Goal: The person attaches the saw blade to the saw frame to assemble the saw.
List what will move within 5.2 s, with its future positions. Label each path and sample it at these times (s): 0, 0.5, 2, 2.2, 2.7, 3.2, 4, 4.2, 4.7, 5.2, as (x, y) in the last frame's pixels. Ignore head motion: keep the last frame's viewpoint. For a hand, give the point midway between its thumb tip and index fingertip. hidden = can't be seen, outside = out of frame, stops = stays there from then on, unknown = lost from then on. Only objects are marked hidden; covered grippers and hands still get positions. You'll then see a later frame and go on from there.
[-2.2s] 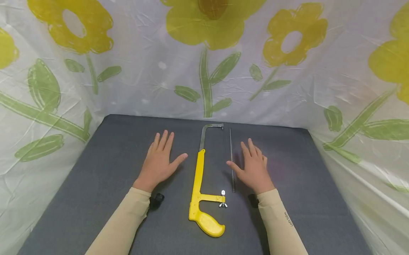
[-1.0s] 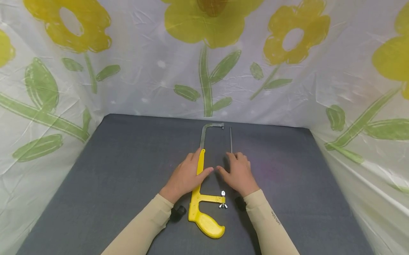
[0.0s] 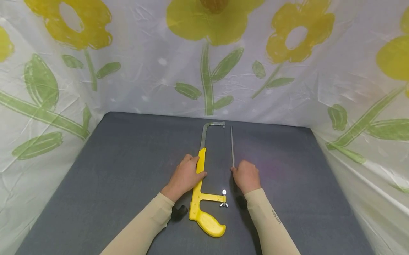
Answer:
thin metal saw blade: (233, 155) (233, 156) (226, 155) stops
right hand: (231, 172) (231, 172) (224, 168) (224, 168) (223, 167) (223, 168) (222, 168) (222, 168) (221, 171) (221, 172)

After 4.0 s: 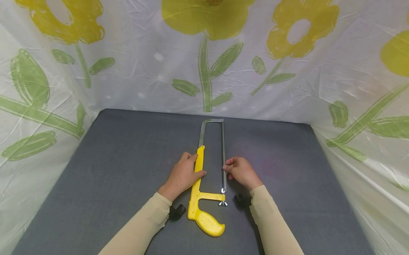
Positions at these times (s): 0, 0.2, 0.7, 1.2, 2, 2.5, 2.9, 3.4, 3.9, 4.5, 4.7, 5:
left hand: (197, 163) (197, 163) (197, 162) (197, 162) (188, 168) (185, 172) (194, 183) (196, 189) stops
right hand: (221, 166) (221, 166) (220, 169) (220, 170) (226, 191) (224, 199) (219, 205) (218, 206) (220, 204) (222, 202) (223, 203) (218, 203)

